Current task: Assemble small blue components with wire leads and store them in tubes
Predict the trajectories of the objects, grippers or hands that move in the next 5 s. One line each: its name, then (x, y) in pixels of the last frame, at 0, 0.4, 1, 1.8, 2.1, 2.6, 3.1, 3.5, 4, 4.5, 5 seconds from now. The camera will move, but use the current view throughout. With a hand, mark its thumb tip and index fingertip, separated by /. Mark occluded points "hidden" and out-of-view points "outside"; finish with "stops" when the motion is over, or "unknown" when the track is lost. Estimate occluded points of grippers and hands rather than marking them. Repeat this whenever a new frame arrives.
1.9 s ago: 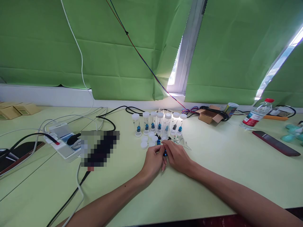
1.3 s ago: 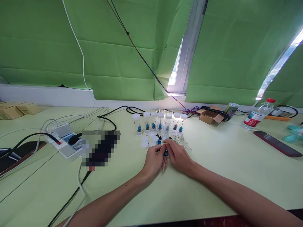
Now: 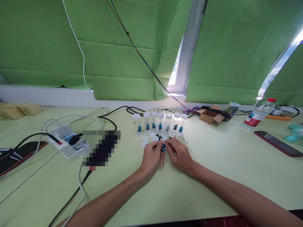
left hand: (165, 139)/(164, 150) (165, 139)/(165, 150) (165, 138)/(166, 147) (163, 139)/(165, 146) (163, 139)/(165, 146) (163, 138)/(165, 144) (163, 138)/(165, 143) (162, 138)/(164, 143) (163, 138)/(165, 144) (166, 139)/(167, 147) (167, 140)/(168, 147)
right hand: (168, 145)/(164, 145) (169, 145)/(165, 144) (175, 134)/(175, 135) (167, 148)/(164, 149) (167, 149)/(167, 151) (169, 146)/(169, 150) (173, 140)/(168, 138) (175, 142)/(166, 137) (173, 144)/(167, 142) (173, 145)/(170, 147) (175, 143)/(171, 146)

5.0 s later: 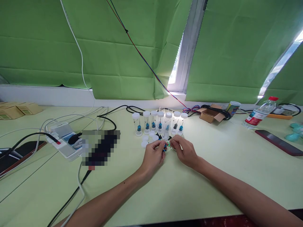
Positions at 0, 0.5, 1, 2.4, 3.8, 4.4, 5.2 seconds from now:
small blue component with wire lead: (165, 148) (166, 149) (166, 150) (166, 149) (164, 144) (161, 143) (161, 142)
left hand: (167, 139)/(168, 146) (168, 141)/(169, 148) (169, 141)/(170, 149) (169, 141)/(168, 150) (166, 139)/(167, 142) stops

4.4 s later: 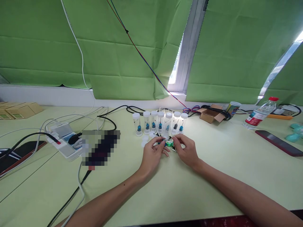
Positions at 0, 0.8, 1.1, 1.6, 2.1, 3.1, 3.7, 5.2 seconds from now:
right hand: (175, 139)/(173, 142) (174, 137)/(175, 144) (173, 136)/(175, 145) (173, 136)/(175, 146) (172, 137)/(172, 136) (172, 136)/(174, 142) (171, 137)/(176, 144) (173, 137)/(169, 137)

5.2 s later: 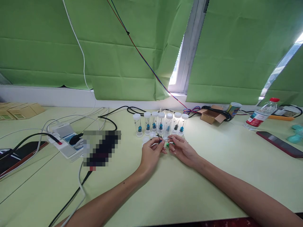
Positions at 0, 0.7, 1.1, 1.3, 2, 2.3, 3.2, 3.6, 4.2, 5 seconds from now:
right hand: (173, 138)/(169, 137) (175, 136)/(172, 140) (175, 135)/(173, 141) (175, 135)/(173, 141) (174, 135)/(173, 141) (174, 136)/(172, 136) (174, 137)/(172, 137) (174, 137)/(173, 140) (173, 137)/(175, 143) (173, 137)/(175, 142)

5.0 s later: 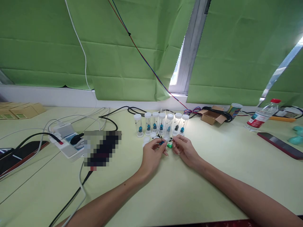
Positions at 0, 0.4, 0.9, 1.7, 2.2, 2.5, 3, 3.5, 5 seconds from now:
right hand: (174, 138)/(176, 143) (175, 138)/(172, 135) (174, 138)/(171, 137) (176, 137)/(173, 140) (176, 135)/(174, 142) (176, 135)/(174, 142) (175, 135)/(174, 142) (175, 137)/(172, 134) (174, 137)/(176, 143)

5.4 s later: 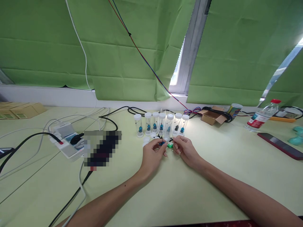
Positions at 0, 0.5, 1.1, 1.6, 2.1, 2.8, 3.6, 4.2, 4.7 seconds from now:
right hand: (173, 137)/(177, 144) (174, 137)/(175, 142) (174, 139)/(170, 136) (174, 137)/(172, 139) (175, 137)/(175, 142) (175, 136)/(177, 144) (175, 138)/(172, 136) (174, 138)/(172, 137) (174, 138)/(174, 141)

